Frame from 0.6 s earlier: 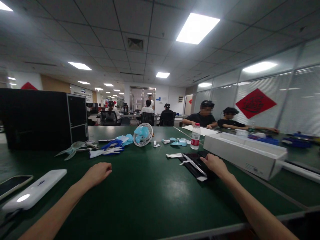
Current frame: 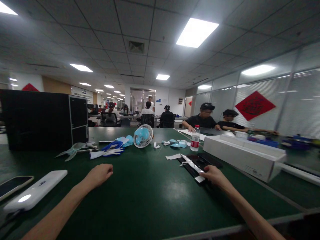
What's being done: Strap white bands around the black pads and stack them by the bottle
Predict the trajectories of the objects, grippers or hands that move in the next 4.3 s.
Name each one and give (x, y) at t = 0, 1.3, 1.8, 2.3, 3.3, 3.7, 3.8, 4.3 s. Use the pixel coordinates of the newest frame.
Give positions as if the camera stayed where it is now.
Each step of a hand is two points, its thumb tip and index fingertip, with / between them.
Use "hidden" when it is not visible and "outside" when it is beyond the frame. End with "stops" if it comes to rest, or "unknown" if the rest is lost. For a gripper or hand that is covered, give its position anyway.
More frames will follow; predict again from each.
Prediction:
black pad: (200, 165) (200, 165) (200, 165) (198, 166) (141, 187) stops
white band with straps: (190, 163) (167, 151) (164, 152) (164, 152) (164, 152) (164, 152) (164, 153) (166, 154)
left hand: (112, 173)/(112, 174) (112, 174)/(113, 175) (113, 174)/(114, 175) (114, 174)/(114, 175) (126, 181)/(127, 169) (128, 184)/(129, 170) stops
right hand: (200, 172)/(202, 171) (171, 152)/(169, 153) (187, 154)/(187, 154) (201, 157)/(202, 156) (140, 174)/(139, 170) (161, 158)/(163, 155) (165, 158)/(168, 156) (172, 157)/(171, 159)

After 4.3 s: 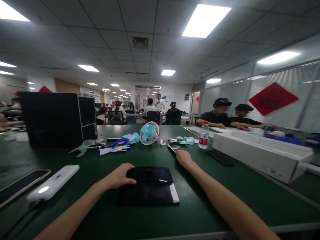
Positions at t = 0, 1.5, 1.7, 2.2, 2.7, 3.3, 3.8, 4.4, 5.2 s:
white band with straps: (173, 152) (145, 165) (146, 186) stops
left hand: (136, 182)/(136, 168) (130, 167)/(134, 163) (129, 187)/(135, 180) (131, 189)/(132, 185) (131, 190)/(133, 186) (133, 190)/(147, 190) (138, 190)/(146, 193) (138, 190)/(147, 191) (127, 200)/(136, 195)
right hand: (179, 155)/(178, 156) (166, 161)/(170, 165) (168, 177)/(173, 181) (169, 182)/(172, 185) (169, 185)/(172, 186) (157, 190)/(150, 191) (153, 210)/(143, 202) (153, 212)/(142, 204) (171, 200)/(162, 192)

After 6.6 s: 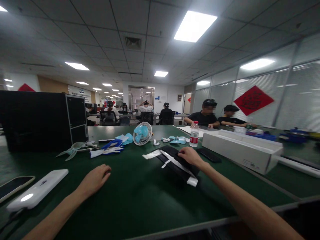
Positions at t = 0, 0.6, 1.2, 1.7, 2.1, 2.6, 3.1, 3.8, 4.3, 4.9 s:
black pad: (179, 163) (197, 162) (198, 162) (198, 162) (198, 162) (198, 162) (198, 162) (164, 165) (141, 185) (141, 187)
white band with straps: (172, 160) (192, 158) (192, 160) (193, 158) (189, 136) (173, 145) (162, 146) stops
left hand: (110, 174)/(111, 171) (110, 175)/(111, 173) (111, 176)/(112, 175) (111, 176)/(112, 175) (112, 176)/(113, 176) (111, 177)/(113, 176) (112, 177)/(113, 176) (117, 167)/(119, 165) (137, 180)/(137, 166) (138, 186)/(139, 169)
right hand: (179, 154)/(179, 156) (198, 157)/(200, 158) (199, 167)/(204, 170) (199, 165)/(200, 168) (189, 143)/(189, 145) (180, 149)/(181, 148) (200, 153)/(201, 153) (166, 151)/(165, 150) (142, 173)/(140, 171) (160, 159)/(160, 157)

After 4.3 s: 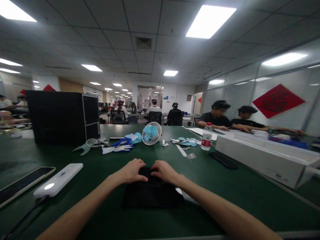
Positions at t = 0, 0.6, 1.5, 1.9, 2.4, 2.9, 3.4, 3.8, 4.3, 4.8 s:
white band with straps: (182, 151) (182, 151) (193, 149) (171, 142) (144, 153) (148, 187) (154, 193) stops
left hand: (148, 181)/(147, 166) (149, 188)/(149, 170) (135, 187)/(138, 170) (135, 159)/(135, 151) (133, 151)/(134, 154) (131, 183)/(127, 190) (131, 195)/(126, 199) (131, 194)/(127, 198) (136, 195)/(150, 194) (145, 194)/(150, 197)
right hand: (152, 174)/(150, 172) (170, 161)/(170, 159) (196, 150)/(196, 152) (188, 145)/(185, 147) (173, 152)/(170, 155) (174, 181)/(179, 187) (174, 191)/(178, 195) (175, 192)/(177, 190) (175, 192)/(177, 191) (156, 215)/(147, 200)

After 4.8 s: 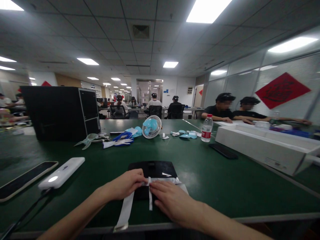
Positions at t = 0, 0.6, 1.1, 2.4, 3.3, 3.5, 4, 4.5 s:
black pad: (151, 179) (151, 179) (151, 179) (151, 179) (152, 180) (152, 181) (178, 155) (208, 153)
white band with straps: (150, 182) (150, 183) (151, 183) (151, 182) (151, 182) (151, 182) (171, 152) (198, 149)
left hand: (145, 183)/(151, 186) (145, 184)/(151, 185) (146, 184)/(152, 185) (140, 185)/(148, 186) (129, 154)/(130, 157) (123, 156)/(123, 159) (120, 157)/(120, 158) (122, 159)/(121, 160)
right hand: (156, 202)/(147, 190) (152, 207)/(146, 193) (157, 223)/(147, 207) (180, 193)/(169, 187) (153, 167)/(151, 163) (151, 169)/(150, 165) (178, 147)/(179, 149) (208, 148)/(211, 149)

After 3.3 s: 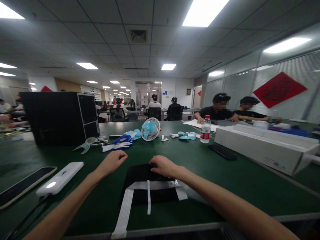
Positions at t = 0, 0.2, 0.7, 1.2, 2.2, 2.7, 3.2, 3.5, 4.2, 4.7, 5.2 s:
black pad: (151, 183) (151, 184) (177, 157) (206, 155) (211, 156) (211, 156) (211, 156) (211, 156) (205, 148) (163, 169) (153, 177)
white band with straps: (149, 185) (149, 185) (170, 154) (197, 151) (199, 152) (187, 135) (177, 146) stops
left hand: (127, 158)/(128, 160) (122, 160)/(122, 163) (118, 161)/(118, 162) (120, 162)/(120, 163) (122, 163)/(121, 165) (122, 166)/(123, 167) (122, 166)/(123, 167) (122, 166)/(122, 167) (123, 166)/(123, 167) (125, 162)/(125, 164) (143, 172)/(142, 161)
right hand: (152, 170)/(150, 166) (149, 172)/(148, 168) (177, 149)/(178, 151) (207, 149)/(210, 150) (209, 161)/(211, 162) (201, 138)/(200, 140) (182, 147)/(181, 149) (182, 148)/(184, 148) (210, 140)/(213, 142) (162, 156)/(162, 155) (154, 163)/(154, 161)

